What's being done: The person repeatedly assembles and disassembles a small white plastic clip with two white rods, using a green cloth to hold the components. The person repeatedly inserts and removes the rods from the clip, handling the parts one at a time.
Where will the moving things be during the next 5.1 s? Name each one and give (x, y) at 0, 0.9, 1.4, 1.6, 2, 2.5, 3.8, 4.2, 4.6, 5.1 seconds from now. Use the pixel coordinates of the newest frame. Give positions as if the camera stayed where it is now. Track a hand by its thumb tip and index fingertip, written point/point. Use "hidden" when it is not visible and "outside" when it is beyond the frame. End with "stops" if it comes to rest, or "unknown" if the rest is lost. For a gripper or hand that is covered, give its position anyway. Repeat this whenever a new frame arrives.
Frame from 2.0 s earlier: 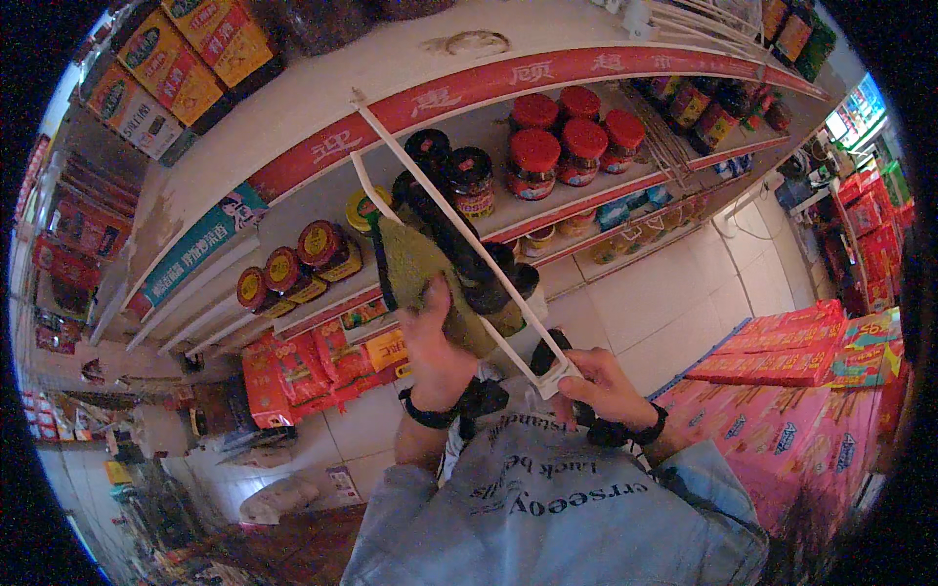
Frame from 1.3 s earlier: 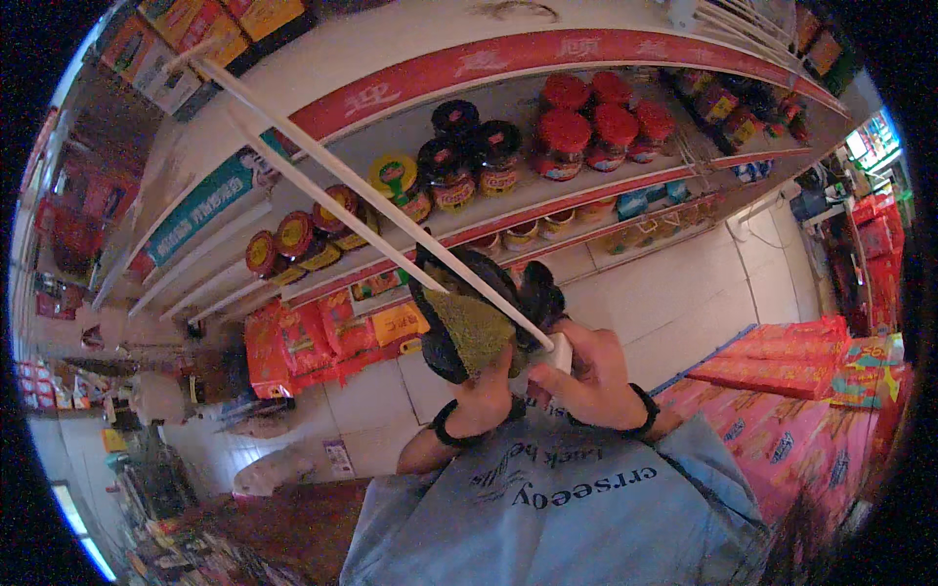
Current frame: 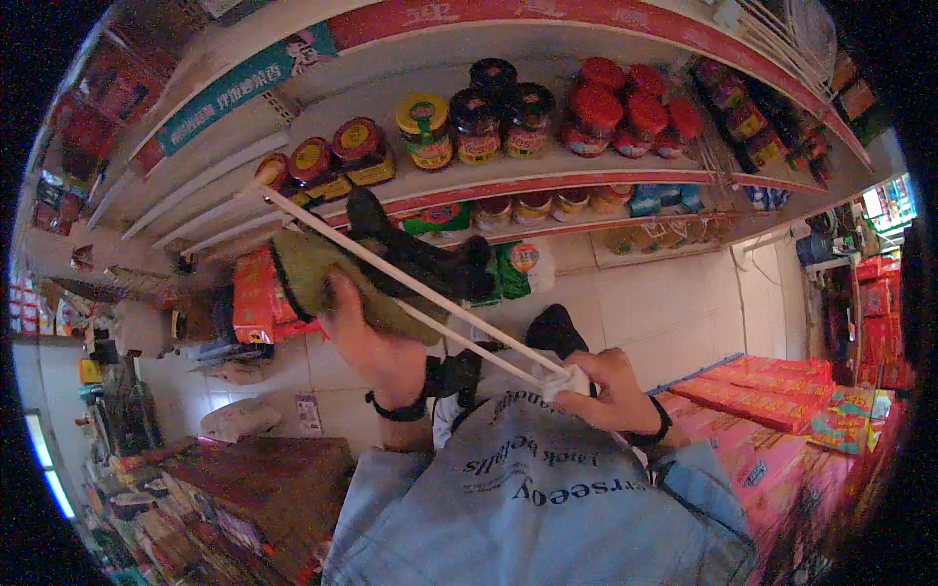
white double-rod display hook: (422, 300) (428, 260) (423, 266) (430, 254) (434, 209) (421, 253) (402, 236) (398, 305) (362, 258) (380, 269)
green and black cloth: (366, 275) (392, 246) (384, 248) (404, 251) (480, 290) (432, 296) (451, 297) (330, 282) (433, 311) (457, 322)
left hand: (384, 282)/(331, 251) (355, 240)/(372, 215) (350, 246)/(366, 215) (413, 265)/(396, 237) (506, 314)/(503, 290) (471, 321)/(452, 297) (460, 310)/(445, 285) (328, 285)/(307, 263) (469, 330)/(447, 307) (487, 343)/(476, 317)
right hand: (550, 396)/(563, 373) (560, 313)/(537, 354) (541, 349)/(547, 341) (526, 358)/(530, 341) (545, 306)/(529, 350) (537, 370)/(527, 388) (501, 354)/(511, 354) (504, 383)/(518, 365) (473, 365)/(487, 341) (512, 340)/(513, 375)

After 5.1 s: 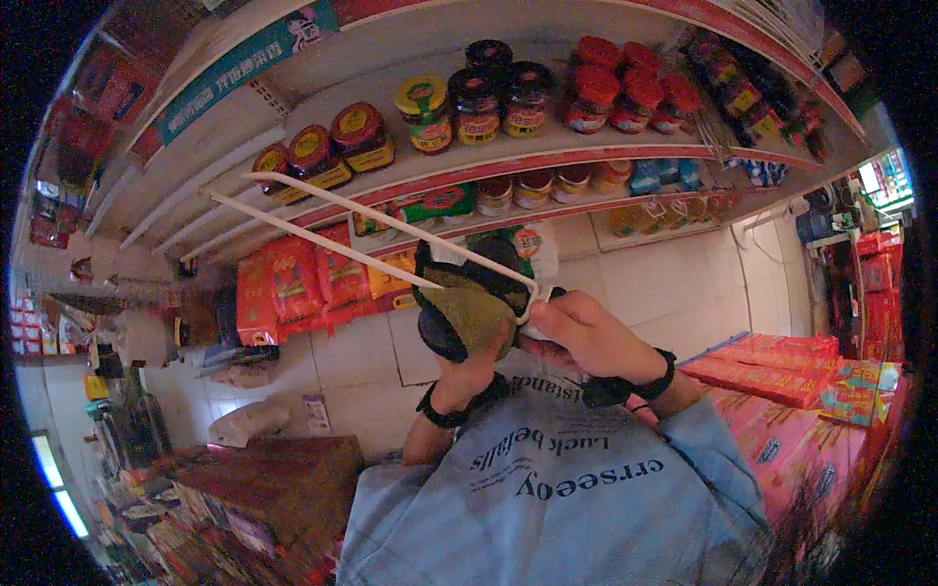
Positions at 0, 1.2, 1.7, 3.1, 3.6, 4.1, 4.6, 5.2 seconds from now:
white double-rod display hook: (390, 243) (423, 277) (437, 282) (478, 254) (472, 245) (448, 187) (449, 266) (500, 289)
green and black cloth: (469, 299) (382, 282) (372, 269) (446, 284) (453, 255) (492, 260) (419, 262) (404, 253)
left hand: (500, 319)/(488, 294) (391, 279)/(359, 262) (400, 267)/(343, 247) (390, 269)/(415, 240) (464, 260)/(441, 223) (515, 266)/(506, 242) (431, 267)/(412, 241) (392, 266)/(385, 246)
right hand: (529, 310)/(530, 349) (541, 349)/(547, 351) (545, 359)/(552, 336) (590, 327)/(603, 277) (575, 325)/(557, 320) (554, 290)/(569, 267) (563, 355)/(580, 324) (615, 362)/(620, 341)

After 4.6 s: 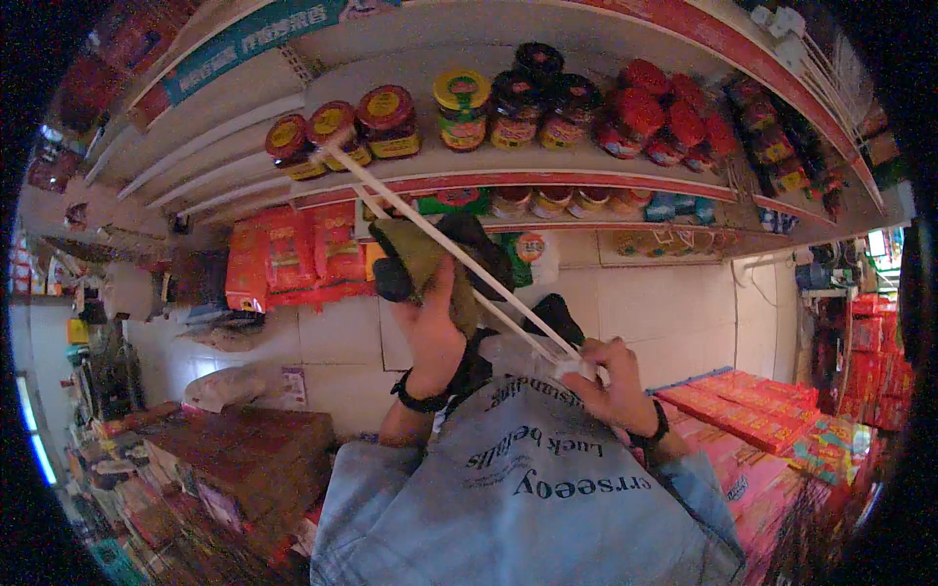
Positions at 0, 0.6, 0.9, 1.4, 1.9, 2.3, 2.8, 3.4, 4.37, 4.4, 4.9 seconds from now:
white double-rod display hook: (463, 271) (511, 301) (534, 331) (548, 314) (545, 315) (515, 334) (511, 315) (509, 312) (555, 284) (557, 286) (560, 311)
green and black cloth: (434, 264) (421, 254) (400, 255) (408, 257) (385, 274) (382, 268) (434, 257) (443, 252) (422, 265) (416, 265) (430, 281)
left hand: (447, 271)/(430, 241) (407, 266)/(401, 242) (338, 250)/(367, 216) (432, 263)/(424, 235) (411, 288)/(400, 267) (376, 256)/(369, 240) (414, 252)/(405, 225) (376, 240)/(402, 207) (353, 277)/(377, 232) (347, 276)/(374, 228) (364, 289)/(395, 237)
right hand: (565, 379)/(587, 353) (613, 393)/(622, 373) (657, 374)/(641, 369) (667, 321)/(654, 335) (698, 283)/(677, 285) (598, 383)/(608, 349) (578, 383)/(584, 375) (579, 380)/(584, 375) (612, 344)/(595, 398) (620, 339)/(602, 400) (610, 347)/(621, 392)

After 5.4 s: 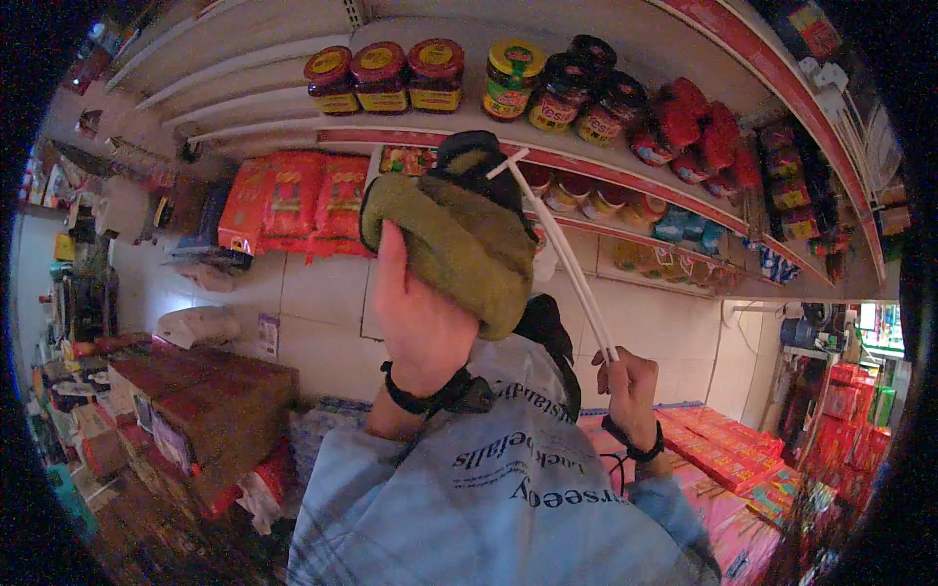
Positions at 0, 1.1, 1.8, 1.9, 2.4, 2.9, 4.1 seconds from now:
white double-rod display hook: (569, 264) (506, 279) (533, 247) (560, 243) (562, 248) (511, 266) (492, 289)
green and black cloth: (454, 234) (450, 209) (460, 212) (454, 200) (378, 231) (397, 242) (389, 194)
left hand: (375, 230)/(422, 181) (362, 197)/(402, 153) (396, 197)/(431, 163) (396, 213)/(433, 185) (334, 227)/(360, 203) (340, 248)/(378, 218) (340, 212)/(387, 175)
right hand: (613, 356)/(602, 368) (563, 369)/(570, 368) (575, 342)/(566, 355) (598, 338)/(570, 359) (596, 327)/(572, 345) (578, 337)/(571, 357) (562, 354)/(570, 361)

